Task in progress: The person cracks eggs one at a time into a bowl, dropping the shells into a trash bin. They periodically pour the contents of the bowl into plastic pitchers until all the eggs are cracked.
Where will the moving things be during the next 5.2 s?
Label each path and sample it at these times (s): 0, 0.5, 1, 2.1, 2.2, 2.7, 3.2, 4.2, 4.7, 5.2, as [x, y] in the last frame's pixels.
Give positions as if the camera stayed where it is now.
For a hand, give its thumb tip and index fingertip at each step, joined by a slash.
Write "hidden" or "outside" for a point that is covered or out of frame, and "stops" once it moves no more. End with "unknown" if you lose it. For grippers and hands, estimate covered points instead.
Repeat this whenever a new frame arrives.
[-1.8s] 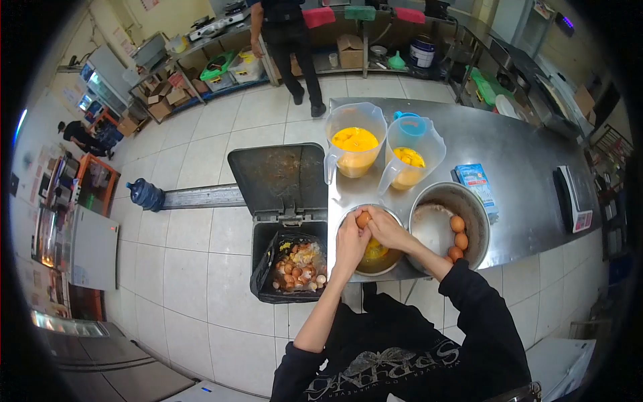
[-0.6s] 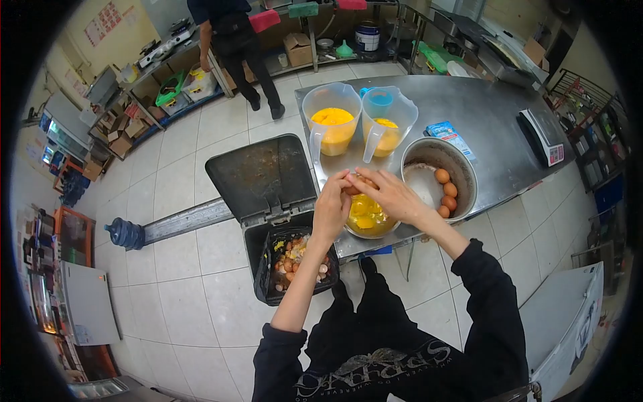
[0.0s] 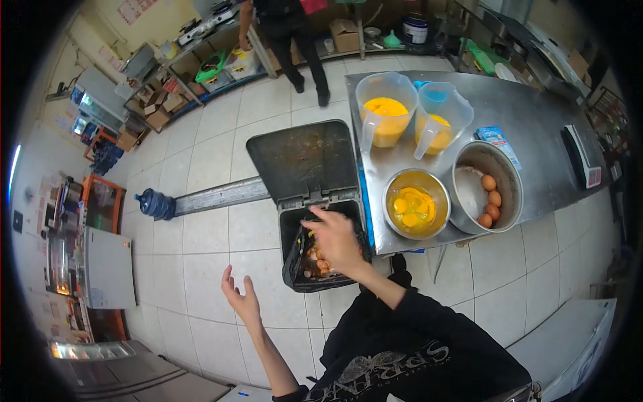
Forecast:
small steel bowl: [416, 204] [416, 205] [446, 109] [458, 95] [447, 123] [409, 211] [427, 197] stops
brown egg: [488, 183] [488, 183] [488, 183] [488, 183] [488, 183] [484, 184] [467, 161] [419, 190] [420, 188] hidden
left hand: [247, 279]/[228, 268] [254, 246]/[238, 233] [275, 209]/[260, 197] [424, 97]/[410, 81] [432, 116]/[414, 95] [378, 222]/[376, 212] [370, 196]/[358, 190] [426, 202]/[419, 183] [426, 205]/[412, 176] [354, 219]/[327, 204]
right hand: [315, 237]/[305, 224] [419, 230]/[411, 232] [481, 132]/[472, 141] [481, 121]/[479, 127] [469, 150]/[464, 161] [485, 187]/[477, 184] [461, 173]/[458, 151] [427, 193]/[414, 184] [429, 198]/[412, 174] [492, 206]/[486, 200]

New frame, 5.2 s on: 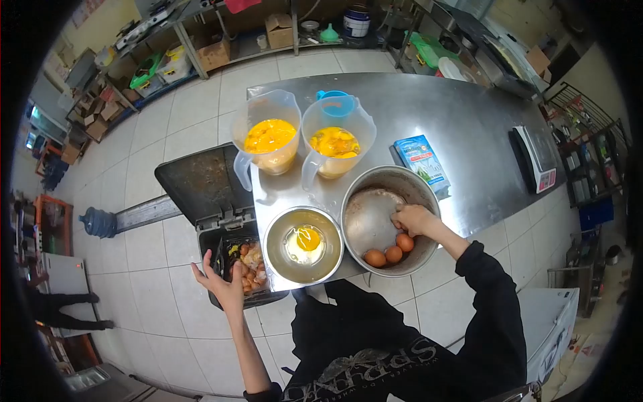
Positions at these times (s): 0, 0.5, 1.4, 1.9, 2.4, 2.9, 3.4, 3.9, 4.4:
brown egg: [403, 223] [345, 198] [290, 242] hidden hidden hidden hidden hidden hidden
brown egg: [375, 258] [375, 258] [375, 258] [375, 258] [370, 252] [333, 209] [304, 233] [262, 260] hidden
brown egg: [394, 254] [394, 254] [394, 254] [394, 254] [394, 254] [394, 254] [394, 254] [394, 254] [378, 244]
left hand: [236, 264]/[208, 252] [232, 257]/[206, 245] [289, 252]/[284, 234] [223, 281]/[215, 277] [217, 261]/[197, 259] [274, 233]/[254, 214] [306, 247]/[294, 224] [275, 268]/[255, 244] [232, 299]/[216, 284]
right hand: [407, 233]/[399, 225] [337, 216]/[334, 186] [309, 251]/[280, 228] [239, 290]/[215, 274] [370, 258]/[358, 247] [332, 220]/[325, 198] [310, 246]/[294, 220] [268, 272]/[245, 249] [363, 250]/[349, 237]

